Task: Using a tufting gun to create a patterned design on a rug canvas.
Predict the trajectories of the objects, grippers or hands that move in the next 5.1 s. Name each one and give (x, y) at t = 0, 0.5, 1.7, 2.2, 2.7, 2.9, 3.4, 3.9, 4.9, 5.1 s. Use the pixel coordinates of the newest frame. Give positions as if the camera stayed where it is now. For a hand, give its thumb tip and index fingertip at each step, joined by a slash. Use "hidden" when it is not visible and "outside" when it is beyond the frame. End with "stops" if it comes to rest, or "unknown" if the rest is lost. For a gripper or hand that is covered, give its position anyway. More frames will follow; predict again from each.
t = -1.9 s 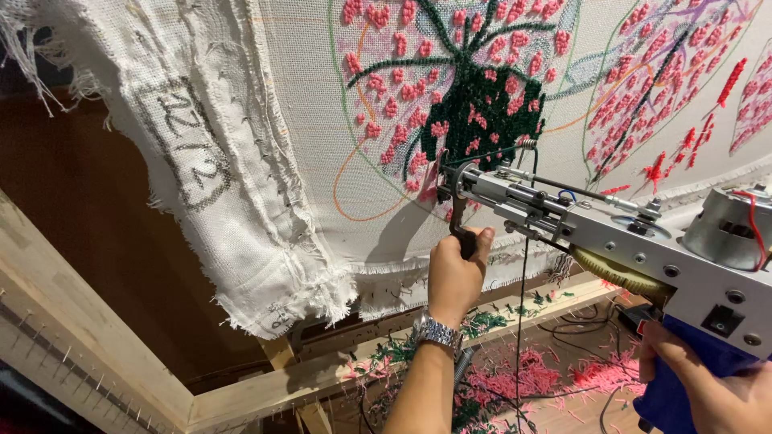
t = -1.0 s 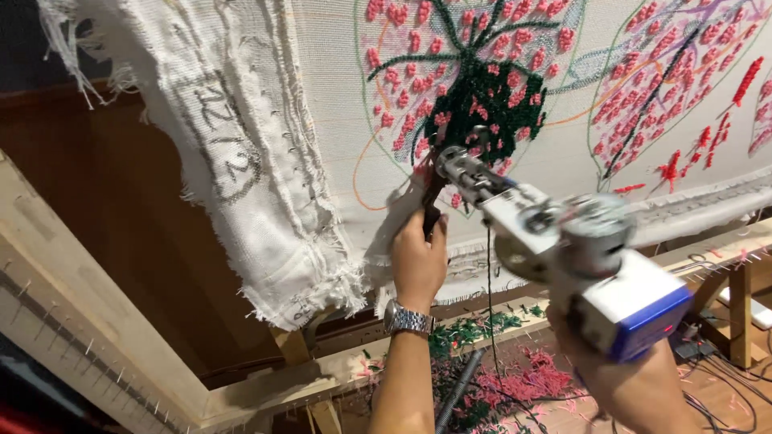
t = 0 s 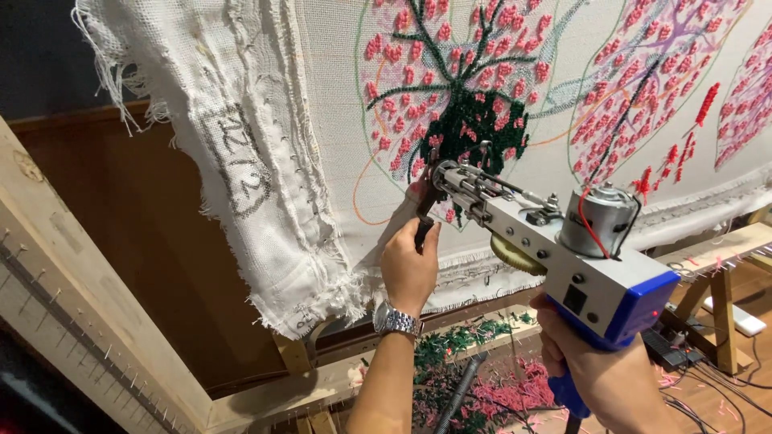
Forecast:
silver and blue tufting gun: (557, 251) (562, 250) (562, 253) (565, 252) (565, 251) (566, 250) (551, 242) (564, 233) (570, 233) (576, 224)
left hand: (435, 224)/(430, 227) (434, 222)/(427, 231) (430, 220)/(418, 229) (431, 220)/(419, 224) (430, 219)/(420, 223) (430, 221)/(418, 223) (430, 217)/(425, 222) (433, 217)/(425, 223) (432, 214)/(422, 221) (428, 208)/(413, 218)
right hand: (541, 317)/(538, 311) (549, 318)/(550, 309) (547, 319)/(537, 308) (548, 321)/(543, 314) (551, 319)/(550, 310) (553, 318)/(550, 309) (558, 302)/(564, 279) (554, 296)/(548, 299) (565, 304)/(548, 288) (559, 287)/(550, 293)

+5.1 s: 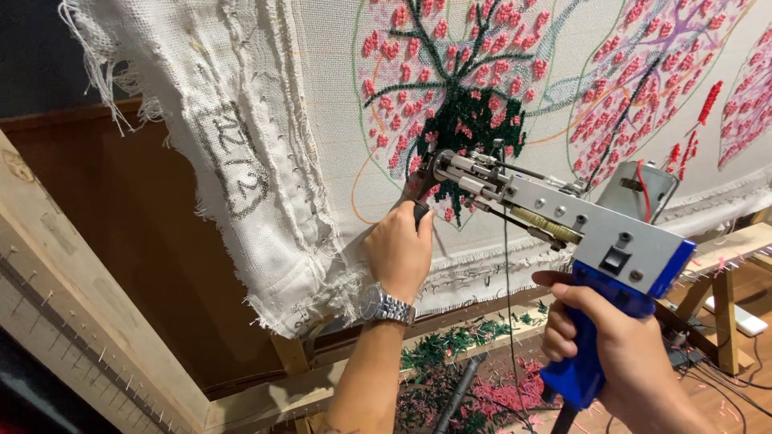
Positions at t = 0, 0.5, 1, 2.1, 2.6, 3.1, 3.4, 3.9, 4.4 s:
silver and blue tufting gun: (579, 225) (565, 227) (566, 228) (590, 234) (651, 235) (696, 217) (733, 191) outside outside
dark green yarn strand: (508, 283) (508, 283) (508, 283) (508, 283) (508, 283) (508, 283) (717, 297) (737, 338) (711, 327)
left hand: (430, 209)/(415, 218) (425, 208)/(415, 212) (428, 208)/(417, 212) (443, 209)/(430, 212) (545, 244)/(553, 230) (569, 234)/(547, 222) (680, 310)/(665, 294) (721, 354)/(708, 338) (733, 359)/(720, 345)
right hand: (562, 289)/(552, 295) (559, 290)/(542, 278) (559, 297)/(549, 293) (575, 299)/(567, 280) (677, 308)/(666, 307) (728, 276)/(683, 269) (771, 273)/(718, 261) outside/(759, 258) outside/(765, 261)

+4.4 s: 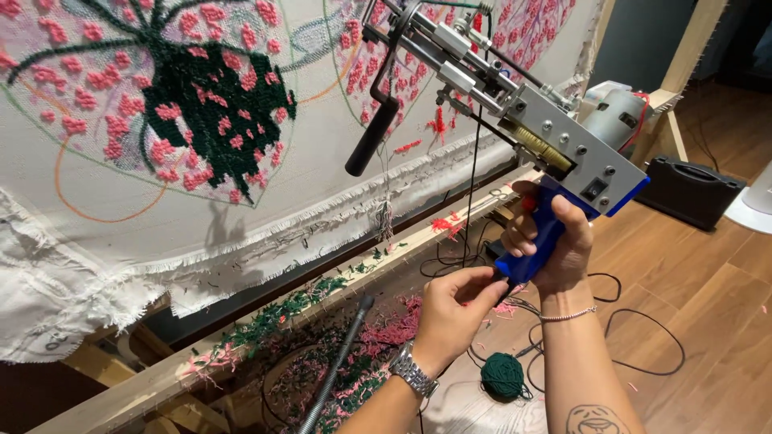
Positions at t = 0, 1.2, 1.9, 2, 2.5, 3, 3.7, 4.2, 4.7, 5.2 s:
silver and blue tufting gun: (555, 130) (445, 186) (440, 192) (441, 192) (440, 190) (433, 201) (440, 197) (396, 168) (377, 163) (342, 190)
dark green yarn strand: (464, 265) (370, 271) (363, 291) (361, 292) (366, 285) (337, 285) stops
left hand: (501, 286)/(497, 274) (363, 240)/(374, 229) (363, 258)/(363, 258) (367, 260)/(364, 258) (358, 254)/(360, 247) (325, 242)/(351, 250) (308, 240)/(329, 263) (258, 212)/(275, 235) (249, 211)/(269, 230) (225, 208)/(243, 229)
right hand: (563, 203)/(517, 189) (486, 208)/(480, 219) (478, 206)/(477, 214) (478, 207)/(477, 215) (477, 208)/(477, 214) (499, 242)/(488, 240) (469, 268)/(461, 259) (411, 244)/(410, 241) (387, 242)/(398, 235) (333, 264)/(343, 253)

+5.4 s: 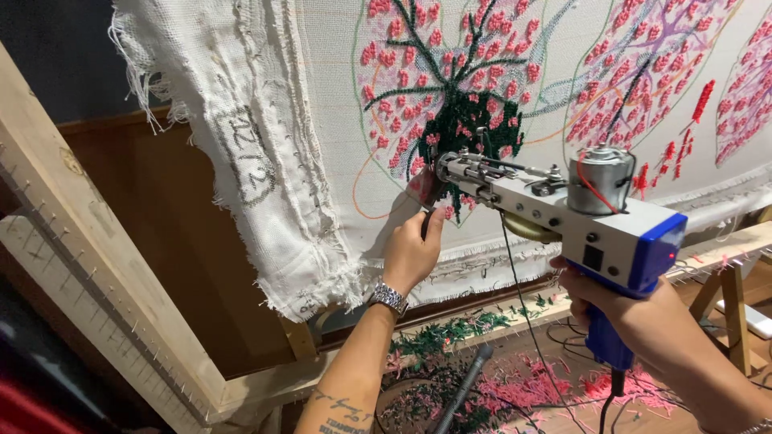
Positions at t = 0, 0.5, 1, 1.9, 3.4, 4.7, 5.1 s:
silver and blue tufting gun: (564, 219) (599, 222) (597, 222) (527, 218) (542, 223) (528, 234) (535, 230)
left hand: (441, 211)/(431, 229) (449, 214)/(434, 234) (447, 216)/(436, 235) (418, 194)/(405, 207) (417, 198)/(393, 208) stops
right hand: (566, 279)/(557, 267) (603, 298)/(598, 277) (604, 298)/(598, 275) (546, 270)/(550, 243) (542, 287)/(533, 282) (522, 299)/(515, 296) (529, 295)/(523, 294)

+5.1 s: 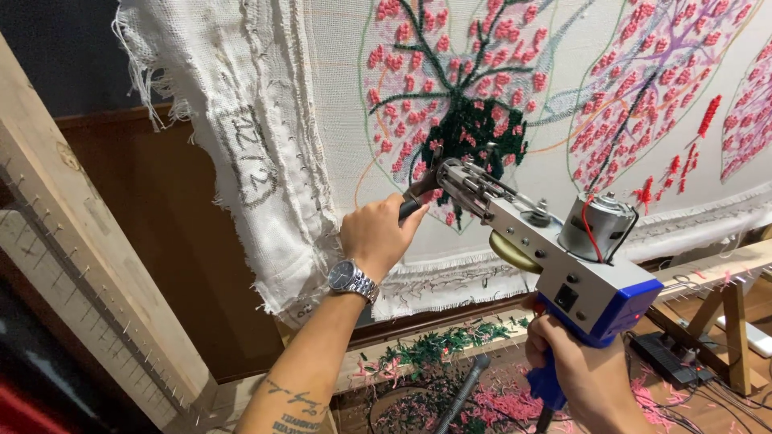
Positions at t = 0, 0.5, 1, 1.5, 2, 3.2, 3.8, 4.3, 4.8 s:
silver and blue tufting gun: (549, 247) (549, 242) (604, 251) (612, 255) (612, 257) (564, 236) (563, 228) (561, 238) (556, 243)
dark green yarn strand: (526, 289) (526, 289) (526, 289) (526, 266) (501, 263) (494, 281) stops
left hand: (426, 206)/(400, 216) (424, 202)/(399, 210) (489, 231)/(488, 229) (510, 251)/(518, 252) (512, 247)/(522, 252) (491, 229)/(489, 231) (451, 216)/(448, 231) stops
right hand: (541, 315)/(535, 313) (542, 311)/(539, 305) (603, 338)/(592, 299) (621, 351)/(604, 308) (618, 348)/(600, 305) (576, 310)/(577, 293) (560, 297)/(548, 293) (560, 312)/(557, 306) (553, 317)/(547, 301)

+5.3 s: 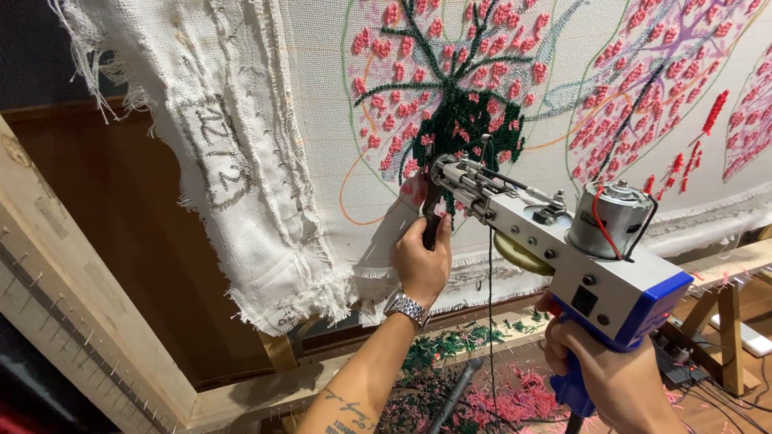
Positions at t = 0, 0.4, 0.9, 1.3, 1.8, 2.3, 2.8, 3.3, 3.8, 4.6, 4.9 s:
silver and blue tufting gun: (561, 250) (560, 241) (574, 239) (632, 240) (659, 245) (642, 234) (629, 229) (583, 232) (591, 225) (586, 233) (583, 236)
dark green yarn strand: (491, 295) (491, 295) (491, 295) (491, 295) (491, 295) (564, 273) (544, 274) (548, 288) stops
left hand: (447, 216)/(439, 233) (446, 208)/(442, 218) (453, 203)/(445, 216) (517, 222)/(521, 223) (553, 240)/(556, 230) (549, 249)/(547, 254) (531, 247)/(528, 250) (500, 225)/(495, 227) (469, 218)/(451, 244) stops
right hand: (554, 329)/(546, 310) (555, 320)/(543, 301) (569, 318)/(558, 298) (638, 338)/(621, 289) (684, 341)/(655, 303) (672, 325)/(644, 288) (645, 314)/(623, 281) (606, 312)/(596, 278) (603, 287)/(588, 274) (597, 306)/(594, 261) (592, 312)/(589, 268)

